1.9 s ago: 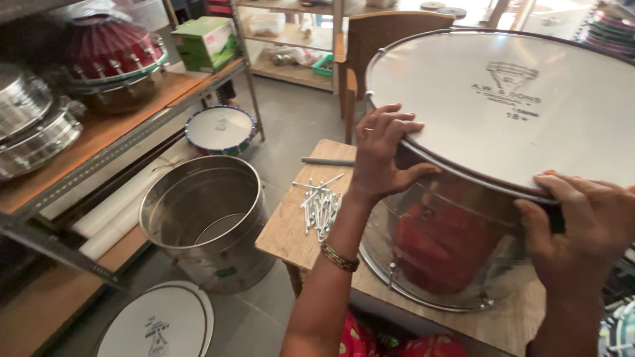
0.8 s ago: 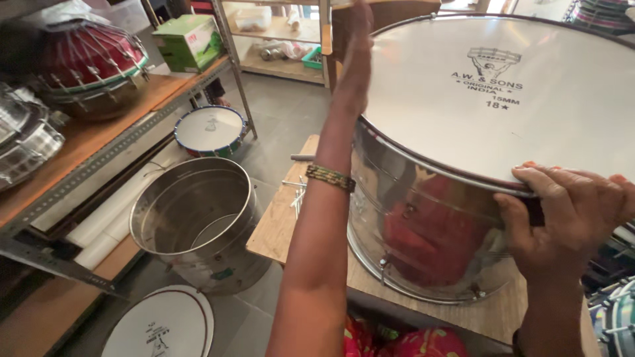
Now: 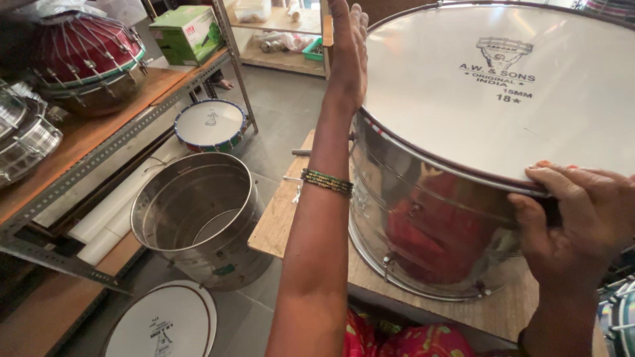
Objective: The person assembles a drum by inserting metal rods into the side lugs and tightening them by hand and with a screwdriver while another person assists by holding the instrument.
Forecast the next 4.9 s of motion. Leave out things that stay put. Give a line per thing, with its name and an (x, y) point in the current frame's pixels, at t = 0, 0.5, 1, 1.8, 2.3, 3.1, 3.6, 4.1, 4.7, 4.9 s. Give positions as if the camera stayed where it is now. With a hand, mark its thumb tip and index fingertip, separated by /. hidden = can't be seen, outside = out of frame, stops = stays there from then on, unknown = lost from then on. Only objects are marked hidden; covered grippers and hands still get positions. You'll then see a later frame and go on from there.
large steel drum with white head: (481, 149) (487, 150) (489, 155) (490, 155) (491, 154) (496, 161) (487, 160) stops
left hand: (331, 11)/(352, 7) (334, 10)/(344, 2) (334, 12)/outside (335, 15)/outside (383, 19)/(393, 5) (397, 269)/(390, 246) (391, 281)/(385, 259) (387, 258)/(380, 245) (391, 258)/(383, 239) (392, 260)/(382, 238)
right hand: (518, 196)/(539, 185) (520, 201)/(537, 185) (519, 203)/(537, 184) (518, 204)/(535, 184) (517, 197)/(535, 183) (520, 189)/(537, 175) outside/(632, 184) (613, 180)/(609, 171) (616, 181)/(610, 174) (618, 182)/(613, 174)

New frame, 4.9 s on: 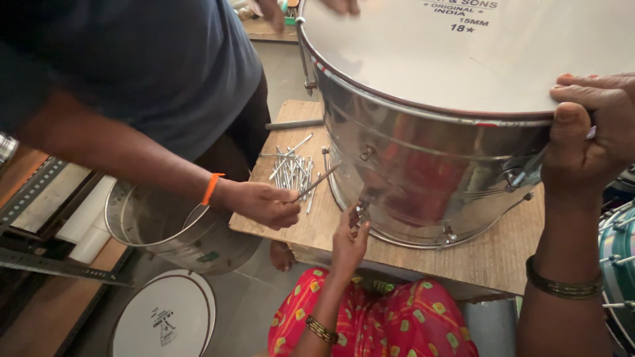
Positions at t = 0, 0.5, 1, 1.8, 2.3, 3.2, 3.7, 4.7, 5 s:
left hand: (368, 224)/(356, 204) (371, 224)/(355, 200) (375, 226)/(356, 201) (386, 237)/(359, 213) (388, 239)/(360, 216) (347, 265)/(308, 196) (298, 228)/(306, 160) (367, 155)/(369, 179) (361, 153)/(376, 177)
right hand: (561, 111)/(560, 105) (562, 109)/(559, 103) (566, 114)/(563, 106) (570, 109)/(565, 101) (585, 105)/(569, 99) (574, 106)/(570, 101) (579, 107)/(571, 103) (566, 115)/(560, 112) (563, 112)/(556, 112)

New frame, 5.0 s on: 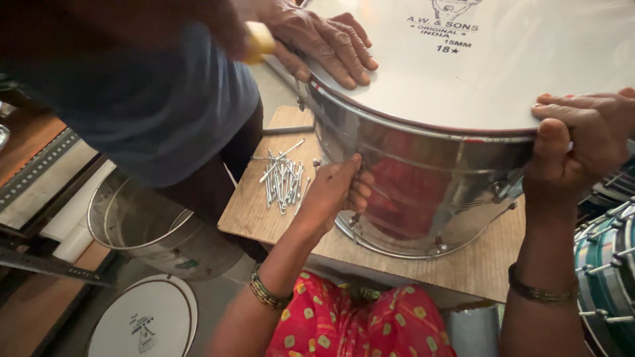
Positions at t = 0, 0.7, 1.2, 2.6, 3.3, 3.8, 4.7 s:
left hand: (355, 156)/(368, 180) (379, 255)/(389, 271) (380, 260)/(389, 274) (365, 184)/(352, 168) (367, 178)/(361, 166) (362, 191)/(350, 180) (353, 161)/(367, 180)
right hand: (546, 124)/(540, 124) (556, 124)/(548, 124) (560, 127)/(555, 126) (550, 123)/(547, 122) (552, 122)/(547, 126) (552, 124)/(545, 123) (553, 128)/(546, 123)

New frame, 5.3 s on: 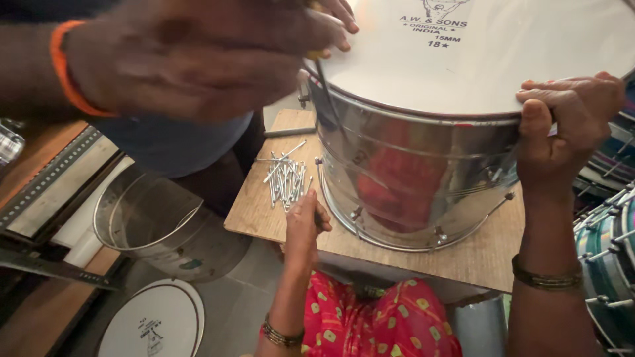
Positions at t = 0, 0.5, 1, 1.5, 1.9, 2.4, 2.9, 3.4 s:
left hand: (309, 193)/(319, 210) (317, 198)/(327, 212) (318, 197)/(330, 212) (318, 199)/(328, 213) (318, 200)/(329, 215) (319, 199)/(330, 215) (319, 200)/(330, 214) (329, 204)/(333, 208)

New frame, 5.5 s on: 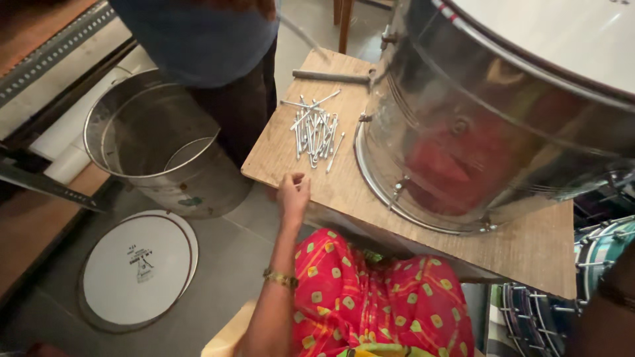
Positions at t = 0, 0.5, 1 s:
thin metal tension rod: (335, 152) (335, 152) (330, 167)
left hand: (308, 179)/(302, 176) (322, 178)/(318, 174) (347, 162)/(341, 158)

